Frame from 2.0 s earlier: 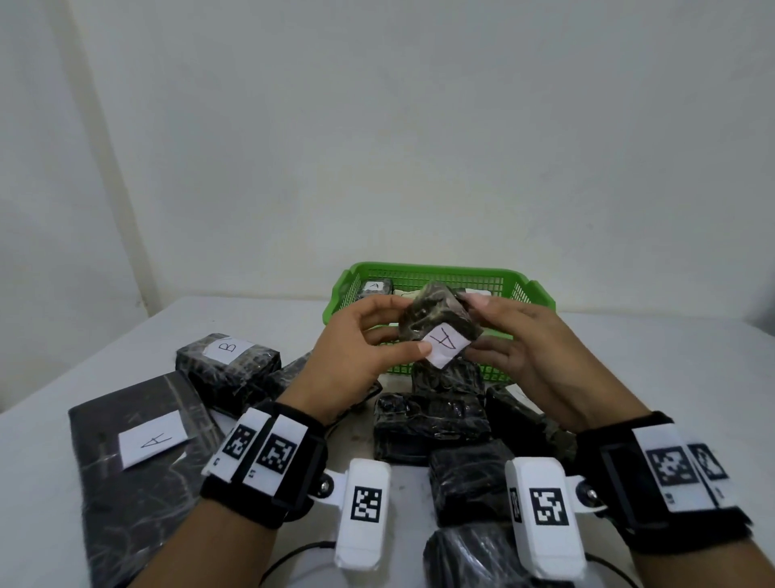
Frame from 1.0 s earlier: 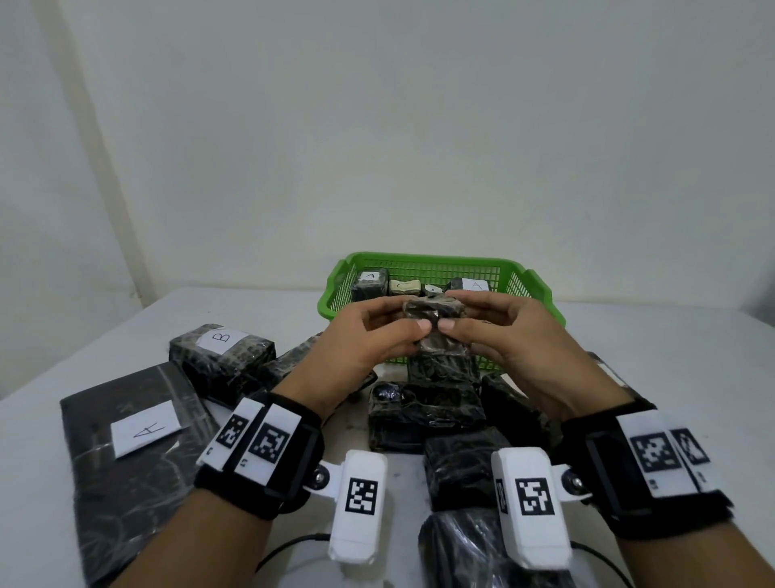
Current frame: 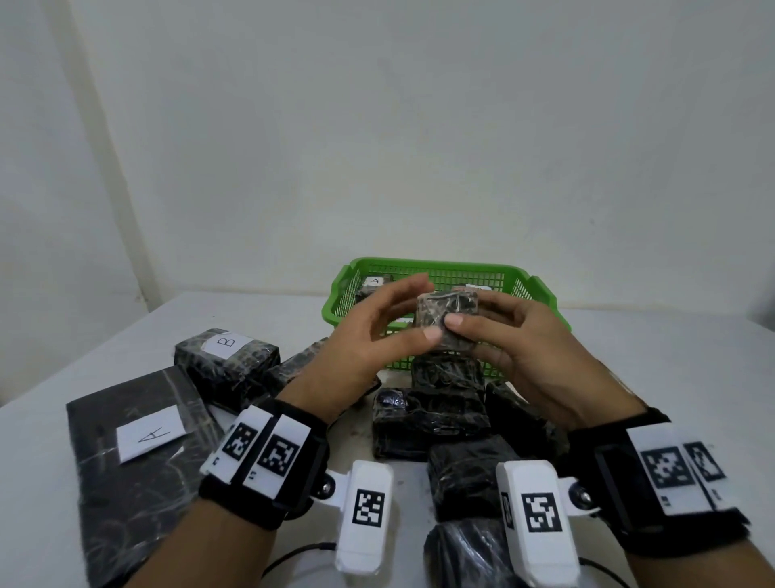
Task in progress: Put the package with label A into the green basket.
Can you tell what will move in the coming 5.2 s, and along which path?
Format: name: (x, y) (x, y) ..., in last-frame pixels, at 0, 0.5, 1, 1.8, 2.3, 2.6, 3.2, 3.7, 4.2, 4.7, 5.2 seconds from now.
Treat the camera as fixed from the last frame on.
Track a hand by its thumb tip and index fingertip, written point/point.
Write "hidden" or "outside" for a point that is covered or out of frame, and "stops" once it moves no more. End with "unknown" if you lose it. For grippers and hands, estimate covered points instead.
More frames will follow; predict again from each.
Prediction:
small dark wrapped package with red A label: (446, 319) (440, 315) (435, 305) (410, 274) (376, 307) stops
flat black wrapped package with A label: (469, 478) (469, 478) (469, 478) (469, 478) (469, 478) (469, 478) (469, 478) (469, 478) (469, 478) (486, 458) (486, 459)
left hand: (439, 335)/(428, 283) (431, 334)/(420, 283) (434, 330)/(409, 272) (364, 252)/(360, 253) (344, 287)/(346, 290) (345, 290)/(345, 293) (354, 270)/(340, 286) (393, 255)/(380, 233) (461, 344)/(455, 296) (478, 476)/(483, 427) (464, 479)/(472, 453)
right hand: (458, 321)/(451, 294) (459, 335)/(453, 281) (463, 304)/(439, 307) (417, 266)/(421, 277) (380, 301)/(393, 305) (370, 307)/(384, 315) (388, 278)/(407, 287) (411, 277)/(443, 248) (491, 356)/(502, 291) (518, 482)/(494, 407) (506, 475)/(480, 437)

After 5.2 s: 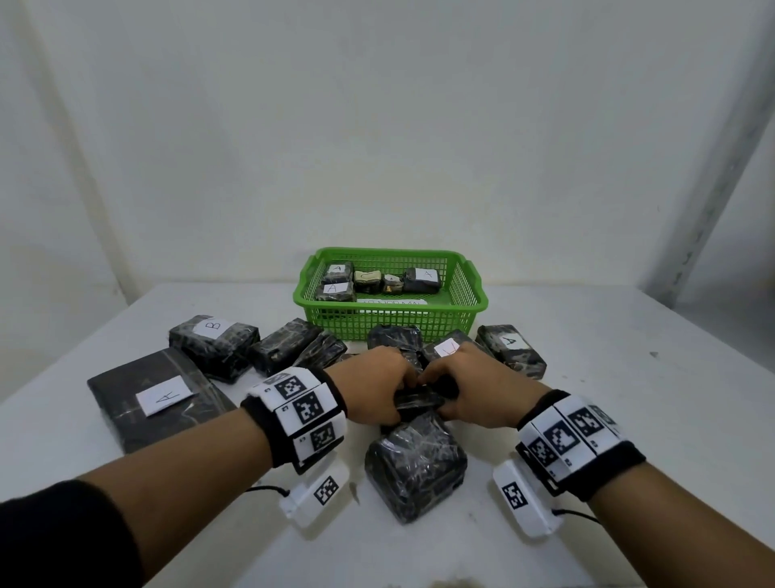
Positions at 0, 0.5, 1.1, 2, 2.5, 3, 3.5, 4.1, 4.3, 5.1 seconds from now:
flat black wrapped package with A label: (419, 399) (404, 343) (391, 300) (398, 303) (400, 306) (398, 302) (402, 309) (400, 307) (397, 311) (397, 319)
left hand: (401, 411)/(408, 395) (397, 345)/(403, 317) (375, 297)/(378, 288) (382, 303)/(385, 291) (383, 310)/(383, 284) (387, 324)/(383, 284) (384, 310)/(385, 295) (382, 313)/(382, 288) (383, 323)/(382, 295) (385, 320)/(387, 296)
right hand: (432, 408)/(416, 385) (415, 345)/(414, 310) (396, 298)/(397, 293) (414, 305)/(414, 292) (414, 312)/(416, 288) (420, 293)/(405, 300) (411, 314)/(409, 302) (408, 320)/(408, 296) (404, 316)/(408, 295) (410, 320)/(407, 299)

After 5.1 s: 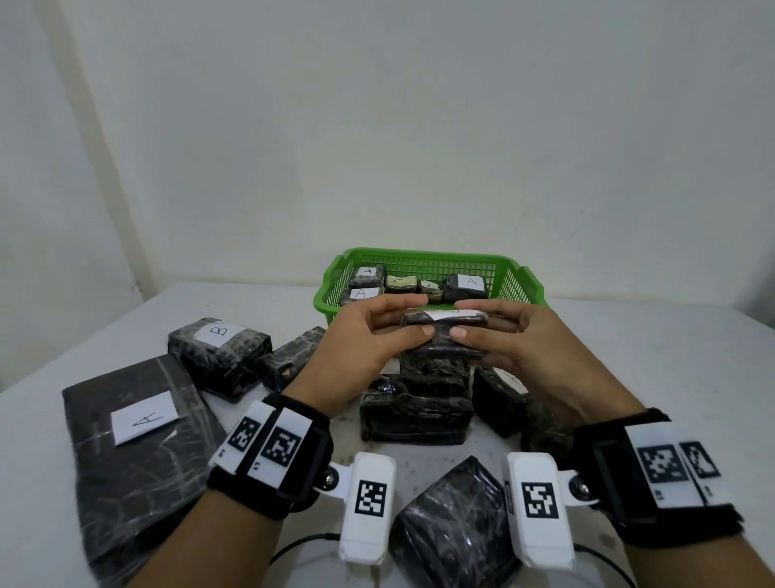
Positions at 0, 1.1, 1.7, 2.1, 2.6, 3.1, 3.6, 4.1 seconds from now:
flat black wrapped package with A label: (442, 332) (440, 310) (453, 341) (451, 320) (453, 318) (448, 331) (443, 328) (435, 320)
left hand: (427, 334)/(430, 302) (428, 338)/(425, 289) (439, 342)/(440, 307) (435, 335)/(434, 296) (427, 351)/(431, 302) (443, 335)/(431, 299) (437, 324)/(431, 300) (430, 332)/(419, 286)
right hand: (462, 335)/(456, 307) (463, 341)/(469, 292) (468, 324)/(461, 309) (463, 331)/(464, 293) (474, 303)/(444, 314) (459, 330)/(450, 305) (448, 338)/(454, 303) (464, 327)/(447, 302)

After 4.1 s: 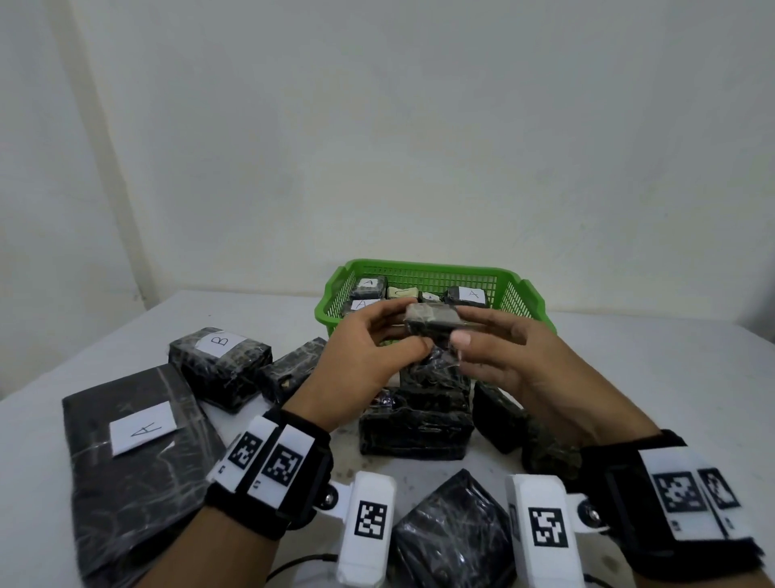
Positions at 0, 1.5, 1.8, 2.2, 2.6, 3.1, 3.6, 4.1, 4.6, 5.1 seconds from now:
flat black wrapped package with A label: (435, 333) (442, 321) (444, 324) (443, 316) (439, 314) (418, 291) (369, 319) (356, 322) (352, 319) hidden
left hand: (430, 345)/(420, 299) (436, 355)/(425, 292) (439, 355)/(427, 294) (447, 342)/(411, 284) (422, 316)/(412, 294) (345, 284)/(332, 275) (331, 297)/(337, 305) (333, 300)/(337, 309) (332, 279)/(313, 293) (408, 309)/(402, 277)
right hand: (463, 341)/(447, 315) (452, 352)/(453, 302) (455, 354)/(455, 298) (458, 320)/(441, 328) (457, 315)/(444, 319) (425, 288)/(427, 295) (375, 312)/(395, 322) (368, 319)/(379, 324) (370, 294)/(388, 300) (437, 329)/(453, 279)

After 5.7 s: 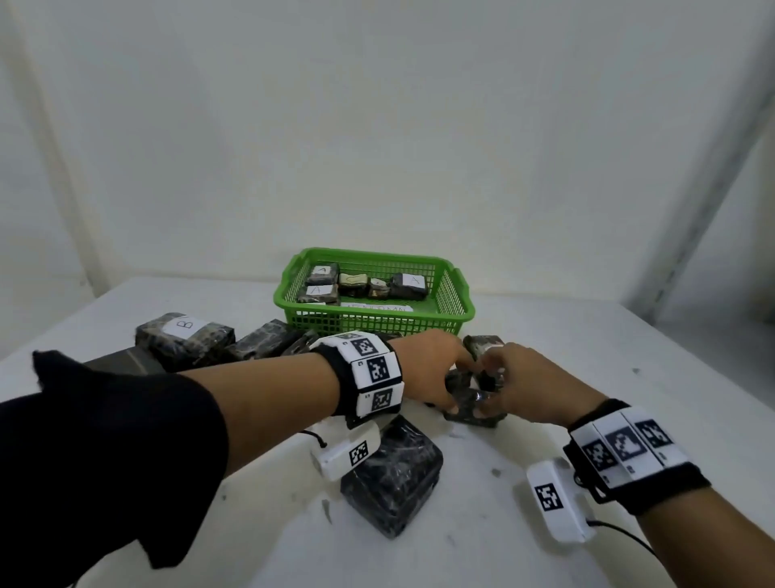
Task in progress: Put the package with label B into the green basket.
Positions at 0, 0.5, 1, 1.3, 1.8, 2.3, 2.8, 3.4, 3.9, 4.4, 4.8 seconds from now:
small dark wrapped package with green B label: (473, 400) (479, 398) (461, 331) (416, 312) (386, 311) (385, 316) (383, 317) (376, 312) (378, 317) stops
left hand: (454, 406)/(469, 376) (471, 411)/(461, 394) (453, 342)/(461, 319) (407, 324)/(409, 299) (377, 331)/(380, 295) (374, 333)/(380, 301) (371, 336)/(377, 303) (365, 332)/(366, 295) (359, 334)/(368, 293) (369, 338)/(368, 290) (372, 339)/(372, 303)
right hand: (478, 413)/(482, 383) (483, 416)/(491, 398) (461, 345)/(465, 323) (420, 320)/(423, 293) (380, 311)/(382, 294) (381, 320)/(384, 304) (381, 321)/(382, 302) (385, 326)/(381, 297) (391, 322)/(388, 310) (387, 325)/(392, 300) (385, 320)/(378, 312)

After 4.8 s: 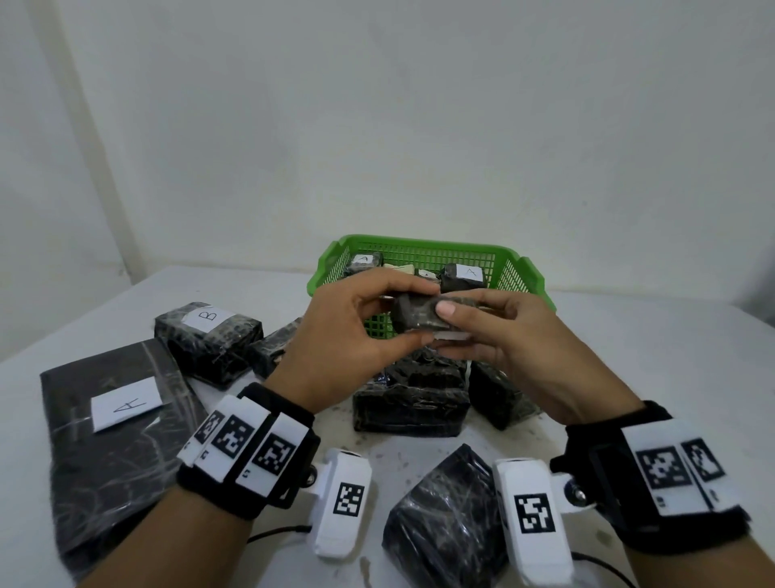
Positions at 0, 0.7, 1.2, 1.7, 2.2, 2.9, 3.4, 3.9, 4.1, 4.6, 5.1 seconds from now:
small dark wrapped package with green B label: (434, 315) (433, 321) (433, 317) (437, 318) (420, 297) (420, 312) (417, 311) (441, 294) (435, 302) (437, 299) (441, 312)
left hand: (430, 338)/(430, 290) (424, 341)/(434, 302) (429, 343)/(431, 288) (429, 343)/(431, 292) (420, 327)/(420, 275) (435, 339)/(428, 290) (428, 329)/(423, 289) (392, 304)/(407, 267) (429, 309)/(430, 285) (427, 330)/(422, 284) (432, 341)/(433, 297)
right hand: (449, 312)/(436, 303) (441, 323)/(434, 304) (446, 326)/(444, 288) (454, 319)/(448, 296) (466, 296)/(457, 275) (429, 310)/(422, 295) (428, 326)/(427, 298) (433, 340)/(448, 267) (429, 357)/(436, 273) (438, 300)/(434, 286) (445, 314)/(427, 298)

